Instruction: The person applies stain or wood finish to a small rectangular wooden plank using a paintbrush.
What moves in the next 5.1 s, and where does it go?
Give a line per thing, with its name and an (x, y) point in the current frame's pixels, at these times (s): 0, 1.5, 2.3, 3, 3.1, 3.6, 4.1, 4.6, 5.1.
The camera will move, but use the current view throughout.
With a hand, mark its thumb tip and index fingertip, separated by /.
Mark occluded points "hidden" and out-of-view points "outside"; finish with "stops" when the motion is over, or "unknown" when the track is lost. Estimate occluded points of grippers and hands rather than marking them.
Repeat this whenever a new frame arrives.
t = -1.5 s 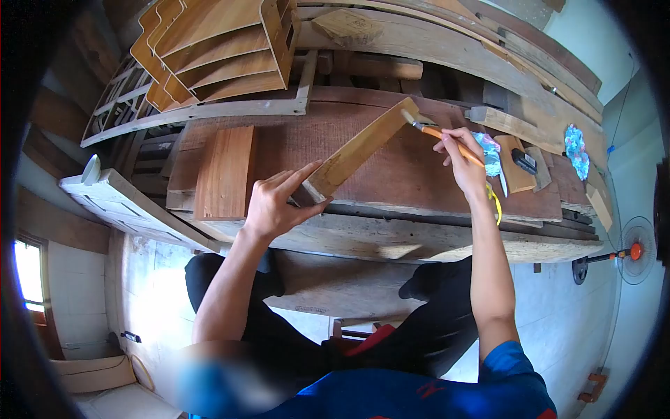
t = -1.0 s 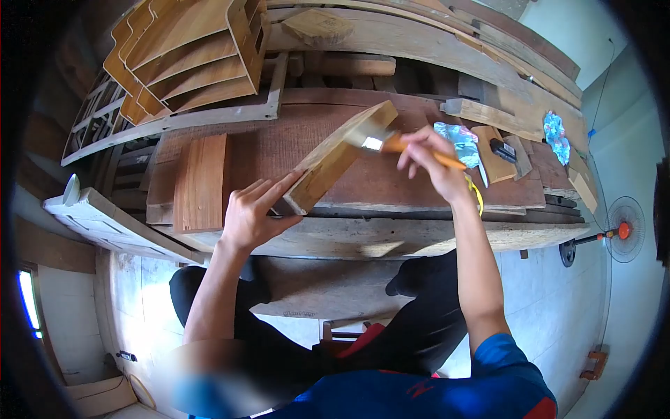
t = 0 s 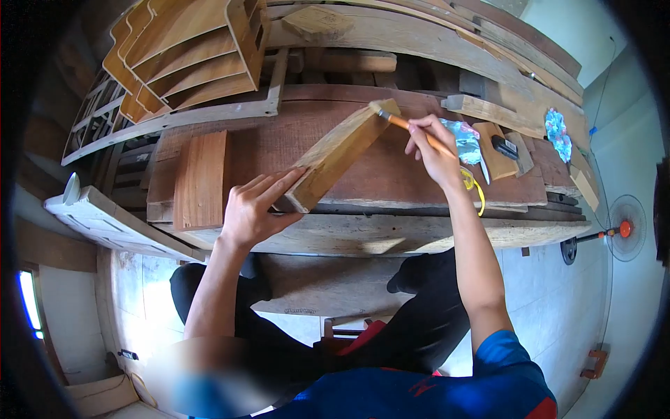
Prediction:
orange-handled paintbrush: (408, 126) (398, 136) (396, 145) (386, 168) (378, 195) (362, 208) (377, 184) (375, 187) (400, 155)
right hand: (411, 127)/(410, 128) (396, 142)/(398, 135) (399, 151)/(396, 145) (391, 178)/(388, 169) (387, 208)/(379, 198) (372, 219)/(369, 206) (385, 196)/(379, 180) (389, 194)/(377, 185) (408, 155)/(401, 149)

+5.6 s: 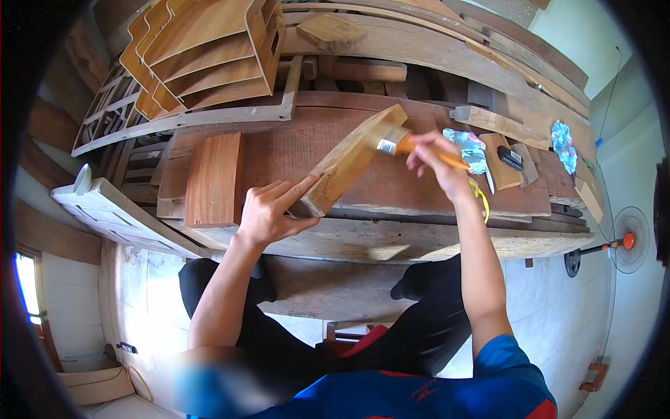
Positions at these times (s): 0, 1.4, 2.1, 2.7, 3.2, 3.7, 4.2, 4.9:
orange-handled paintbrush: (410, 147) (378, 191) (404, 154) (362, 210) (399, 169) (390, 163) (385, 180) (430, 128)
right hand: (419, 148)/(411, 143) (389, 204)/(380, 195) (401, 160)/(398, 151) (372, 228)/(360, 209) (402, 173)/(396, 167) (392, 175)/(387, 166) (390, 187)/(383, 181) (429, 132)/(425, 126)

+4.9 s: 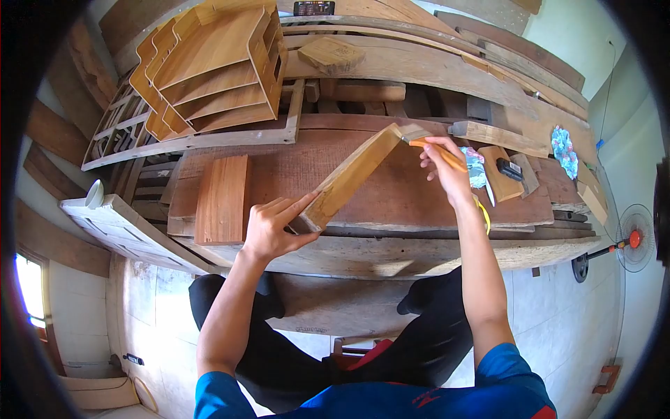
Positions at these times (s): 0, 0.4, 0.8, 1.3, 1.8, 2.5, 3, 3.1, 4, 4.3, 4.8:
orange-handled paintbrush: (426, 147) (416, 153) (419, 153) (419, 159) (376, 205) (372, 193) (377, 205) (401, 166) (430, 152) (412, 170) (423, 152)
left hand: (313, 231)/(314, 191) (320, 235)/(326, 202) (320, 235)/(327, 201) (320, 232)/(325, 198) (314, 225)/(313, 191) (315, 222)/(310, 185) (313, 222)/(309, 187) stops
right hand: (425, 150)/(421, 145) (418, 155)/(413, 152) (420, 156)/(416, 153) (417, 162)/(416, 157) (385, 214)/(375, 205) (374, 206)/(373, 194) (385, 218)/(377, 209) (405, 177)/(400, 172) (437, 142)/(431, 148) (417, 162)/(410, 162) (431, 146)/(427, 148)

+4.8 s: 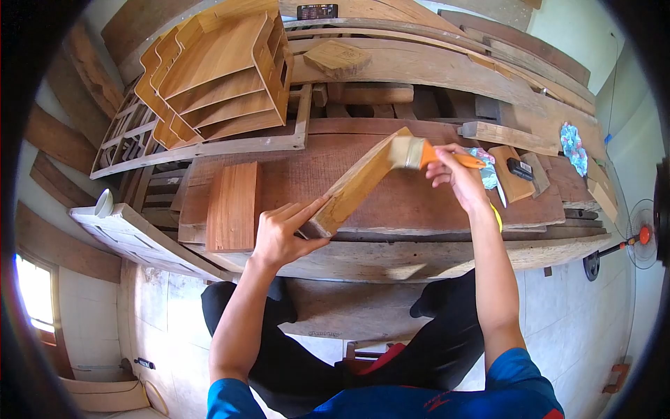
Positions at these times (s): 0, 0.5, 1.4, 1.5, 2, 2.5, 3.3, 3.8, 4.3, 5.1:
light brown rectangular wooden plank: (358, 182) (360, 182) (364, 185) (363, 185) (357, 182) (356, 175) (337, 170) (335, 170) (342, 171) (320, 167)
orange-handled paintbrush: (433, 155) (440, 153) (448, 150) (440, 165) (423, 158) (376, 212) (358, 224) (374, 184) (405, 140) (341, 202)
left hand: (326, 233)/(322, 198) (325, 236)/(326, 200) (324, 238)/(329, 202) (322, 237)/(328, 201) (326, 230)/(322, 196) (325, 231)/(318, 193) (304, 198)/(301, 195) (297, 194)/(296, 199) (304, 208)/(297, 210) (286, 191)/(285, 193)
right hand: (441, 149)/(437, 151) (446, 148)/(442, 151) (453, 143)/(449, 148) (448, 154)/(443, 159) (430, 155)/(425, 158) (383, 209)/(377, 208) (365, 232)/(359, 221) (368, 193)/(367, 184) (402, 144)/(400, 138) (350, 201)/(345, 195)

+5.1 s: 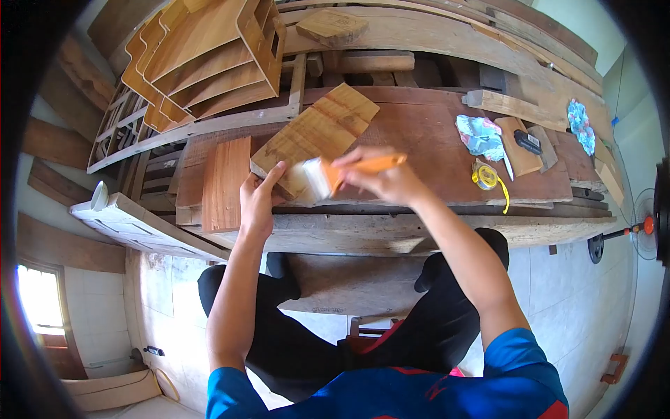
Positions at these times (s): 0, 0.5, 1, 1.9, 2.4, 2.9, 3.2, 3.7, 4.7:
light brown rectangular wooden plank: (315, 137) (332, 139) (351, 146) (345, 156) (354, 146) (359, 149) stops
orange-handled paintbrush: (338, 173) (421, 95) (436, 115) (390, 142) (358, 166) (385, 140) (390, 150) (455, 124) (407, 142)
left hand: (279, 164)/(280, 166) (303, 185)/(286, 163) (310, 197)/(305, 164) (300, 189)/(283, 152) (296, 159)/(284, 138) (299, 162)/(289, 133) (300, 163)/(295, 139) (307, 167)/(300, 144) (301, 161)/(298, 146)
right hand: (347, 172)/(342, 166) (423, 95)/(423, 90) (436, 109)/(432, 112) (389, 138)/(387, 138) (369, 157)/(362, 153) (378, 164)/(378, 148) (390, 161)/(391, 143) (453, 129)/(456, 119) (408, 154)/(406, 139)

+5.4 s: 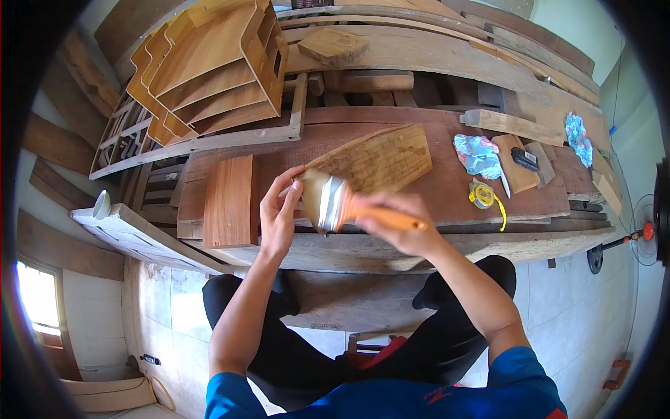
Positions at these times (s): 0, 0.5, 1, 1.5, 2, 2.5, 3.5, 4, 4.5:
light brown rectangular wooden plank: (366, 170) (362, 171) (357, 173) (359, 172) (364, 173) (251, 205) (212, 210) (221, 200) (214, 197)
orange-handled paintbrush: (356, 207) (385, 182) (402, 163) (397, 175) (411, 190) (441, 174) (424, 177) (442, 180) (438, 180)
left hand: (299, 183)/(303, 167) (304, 183)/(302, 166) (306, 181)/(299, 163) (315, 192)/(300, 164) (321, 192)/(304, 165) (184, 233)/(171, 215) (202, 267)/(198, 263) (244, 251)/(207, 230) (240, 241)/(220, 216)
right hand: (362, 226)/(358, 207) (389, 197)/(386, 180) (401, 176)/(402, 163) (396, 188)/(396, 172) (415, 202)/(412, 189) (441, 178)/(443, 170) (422, 179)/(424, 169) (443, 161)/(449, 172) (451, 141)/(460, 133)

